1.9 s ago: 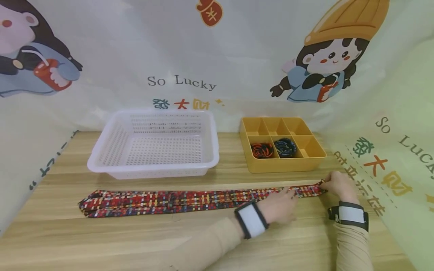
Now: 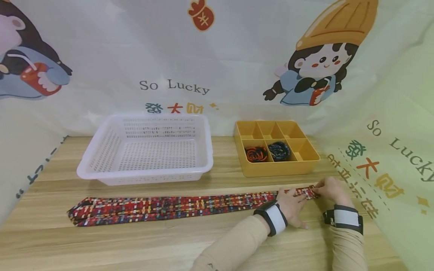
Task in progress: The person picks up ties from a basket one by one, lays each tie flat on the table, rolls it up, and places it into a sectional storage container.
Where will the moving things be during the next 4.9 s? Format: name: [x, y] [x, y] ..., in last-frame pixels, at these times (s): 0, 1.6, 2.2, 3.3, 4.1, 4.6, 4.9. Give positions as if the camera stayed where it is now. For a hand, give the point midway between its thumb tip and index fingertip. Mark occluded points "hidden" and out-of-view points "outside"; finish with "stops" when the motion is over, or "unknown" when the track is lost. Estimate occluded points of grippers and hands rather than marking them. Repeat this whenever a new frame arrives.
red multicolored patterned tie: [193, 206] [187, 207] [186, 207] [183, 207] [181, 208] stops
left hand: [296, 208] [286, 204] [287, 191] [284, 190] [281, 193] [278, 194] [276, 194]
right hand: [303, 186] [289, 186] [291, 187] [288, 187] [282, 187] [279, 190] [278, 189]

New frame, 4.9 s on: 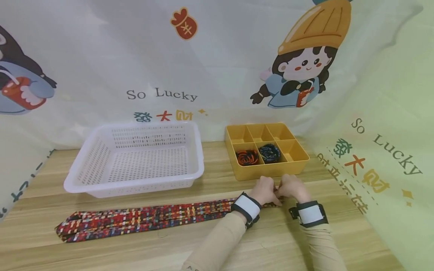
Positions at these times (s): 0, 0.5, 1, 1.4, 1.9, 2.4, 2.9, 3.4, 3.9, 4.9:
left hand: [268, 196] [265, 193] [264, 194] [266, 193] [262, 192] [260, 190] [259, 193] [261, 194] [257, 195] [246, 213]
right hand: [270, 190] [269, 189] [266, 187] [265, 186] [264, 190] [263, 190] [259, 190] [259, 189] [255, 189] [259, 197]

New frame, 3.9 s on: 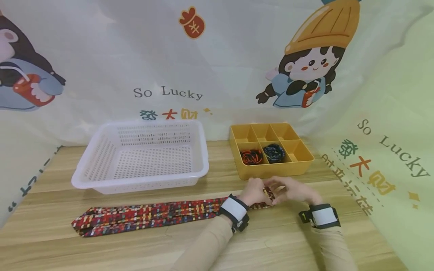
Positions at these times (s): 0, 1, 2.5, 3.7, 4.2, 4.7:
left hand: [261, 194] [250, 212] [211, 215] [193, 211] stops
right hand: [259, 189] [263, 196] [259, 201] [253, 201] [249, 201] [244, 198]

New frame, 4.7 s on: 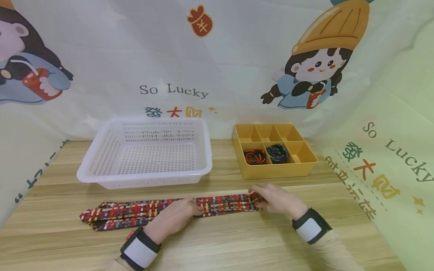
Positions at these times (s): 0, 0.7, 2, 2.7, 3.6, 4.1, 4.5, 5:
left hand: [196, 209] [196, 209] [195, 210] [234, 190] [235, 195] [236, 199] [231, 201] [227, 198]
right hand: [247, 198] [244, 200] [239, 201] [234, 192] [240, 195] [236, 197] [235, 197] [233, 197]

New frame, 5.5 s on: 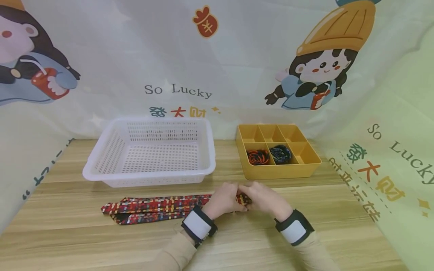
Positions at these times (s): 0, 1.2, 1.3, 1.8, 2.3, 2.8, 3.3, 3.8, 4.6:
red multicolored patterned tie: [176, 207] [181, 206] [182, 206] [184, 206] [192, 204] [191, 204] [191, 204] [194, 203] [207, 203]
left hand: [236, 199] [230, 198] [231, 197] [235, 196] [220, 201] [235, 197] [233, 198] [234, 199] [173, 199]

